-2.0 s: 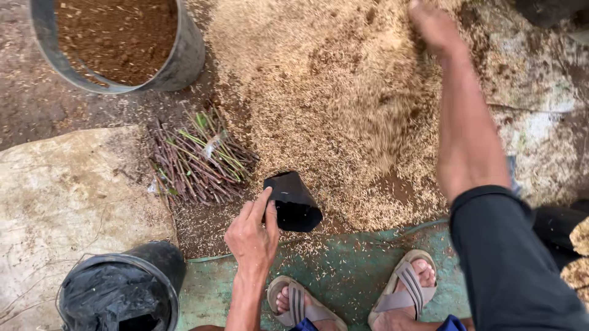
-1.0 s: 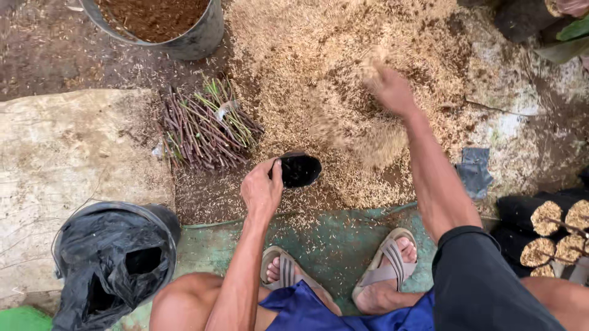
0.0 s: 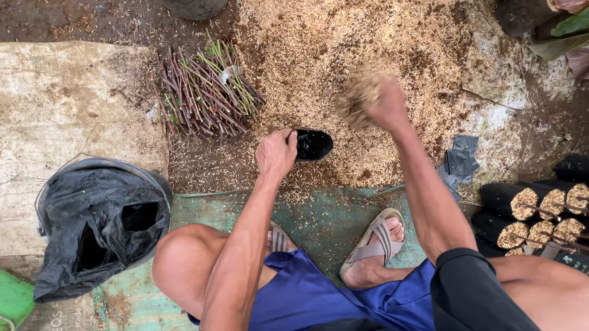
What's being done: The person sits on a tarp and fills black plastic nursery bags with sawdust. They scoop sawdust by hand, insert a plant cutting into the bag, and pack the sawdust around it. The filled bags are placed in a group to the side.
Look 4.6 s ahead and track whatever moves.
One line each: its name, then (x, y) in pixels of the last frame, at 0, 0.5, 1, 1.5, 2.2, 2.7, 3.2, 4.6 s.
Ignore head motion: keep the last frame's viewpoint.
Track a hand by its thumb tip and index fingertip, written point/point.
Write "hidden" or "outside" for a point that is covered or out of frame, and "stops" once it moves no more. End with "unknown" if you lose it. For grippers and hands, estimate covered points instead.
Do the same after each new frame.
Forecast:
left hand: (294, 133)/(292, 137) (296, 134)/(295, 138) (300, 135)/(300, 135) (298, 133)/(297, 138) (305, 129)/(303, 127) (300, 133)/(294, 129) (294, 133)/(289, 128) (296, 133)/(299, 131)
right hand: (364, 101)/(360, 91) (360, 98)/(364, 101) (370, 87)/(391, 75) (360, 120)/(392, 97) (385, 94)/(386, 88) (502, 129)/(500, 130) (461, 129)/(460, 119) (351, 100)/(338, 100)

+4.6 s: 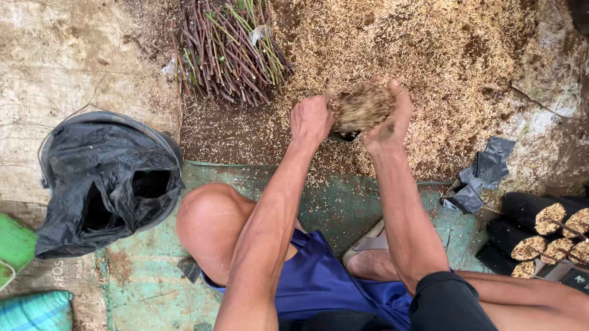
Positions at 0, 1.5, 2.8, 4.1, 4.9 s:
small black plastic nursery bag: (344, 129) (330, 113) (316, 113) (315, 119) (317, 118)
left hand: (320, 111)/(323, 109) (309, 108)/(306, 116) (290, 109)/(292, 116) (277, 138)/(269, 139) (270, 129)/(272, 133)
right hand: (393, 82)/(378, 80) (400, 88)/(382, 81) (326, 100)/(325, 99) (300, 71)/(299, 67) (242, 34)/(233, 34)

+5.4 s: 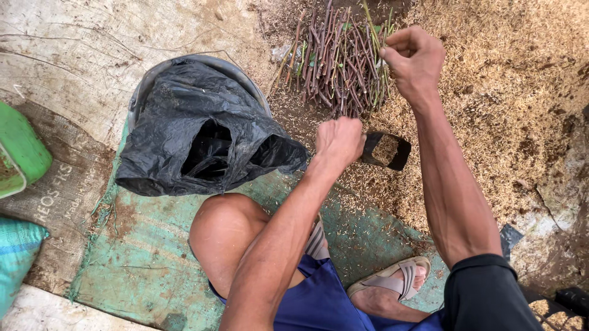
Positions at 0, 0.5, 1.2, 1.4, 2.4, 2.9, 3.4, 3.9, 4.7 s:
thin green plant cutting: (374, 32) (419, 110) (430, 134) (427, 137) (406, 147) (411, 145) stops
left hand: (356, 133)/(349, 140) (412, 121)/(412, 94) (424, 142)/(425, 132) (419, 143)/(423, 136) (407, 148)/(415, 136) (413, 148)/(415, 139) (408, 145)/(409, 138) stops
right hand: (386, 45)/(389, 40) (422, 129)/(433, 127) (412, 153)/(415, 149) (412, 153)/(414, 152) (398, 148)/(400, 150) (393, 149)/(397, 146) (408, 169)/(427, 152) (482, 153)/(468, 145) (433, 143)/(431, 135)

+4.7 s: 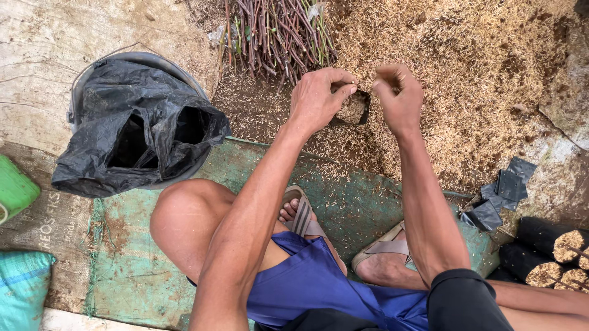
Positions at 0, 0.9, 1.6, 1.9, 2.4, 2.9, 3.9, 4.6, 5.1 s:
right hand: (381, 80)/(379, 73) (400, 94)/(407, 90) (424, 59)/(398, 64) (370, 105)/(372, 94) (365, 109)/(361, 116) (380, 95)/(391, 71) (412, 40)/(446, 5) (441, 57)/(440, 56) (472, 63)/(490, 52)

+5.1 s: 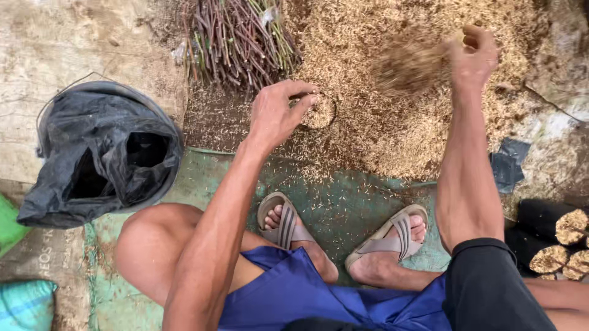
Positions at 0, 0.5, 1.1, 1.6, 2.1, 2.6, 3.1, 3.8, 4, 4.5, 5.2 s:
left hand: (314, 101)/(312, 90) (313, 97)/(313, 88) (314, 97)/(314, 88) (315, 98)/(317, 88) (313, 98)/(315, 89) (295, 103)/(294, 88) (297, 108)/(293, 98) (294, 112)/(292, 127) (296, 116)/(298, 130) (291, 111)/(288, 99) (287, 105)/(300, 94)
right hand: (440, 47)/(459, 33) (411, 56)/(412, 44) (357, 84)/(368, 64) (386, 50)/(371, 60) (335, 95)/(331, 78) (333, 119)/(334, 103) (340, 102)/(343, 103) (333, 108)/(333, 112) (325, 136)/(313, 123) (337, 126)/(335, 102) (336, 110)/(324, 93)

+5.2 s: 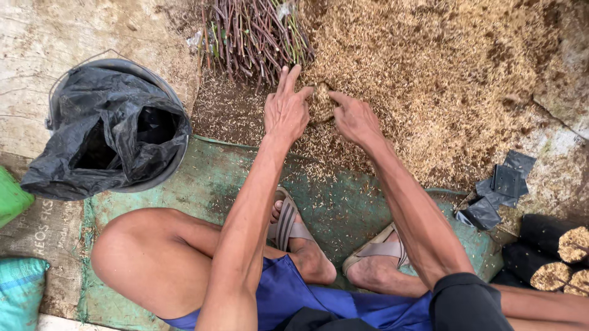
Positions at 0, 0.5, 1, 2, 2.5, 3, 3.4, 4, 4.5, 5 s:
left hand: (296, 101)/(310, 91) (299, 90)/(294, 98) (311, 135)/(314, 127) (300, 106)/(306, 96) (300, 107)/(308, 102) (301, 93)/(300, 92) (298, 115)/(285, 100) (309, 125)/(286, 108) (302, 113)/(289, 106) (294, 107)/(294, 110)
right hand: (343, 109)/(332, 92) (344, 106)/(343, 112) (343, 132)/(330, 126) (341, 107)/(329, 94) (334, 103)/(320, 94) (342, 91)/(320, 92) (322, 124)/(327, 74) (315, 127)/(313, 64) (338, 116)/(347, 80) (344, 110)/(342, 107)

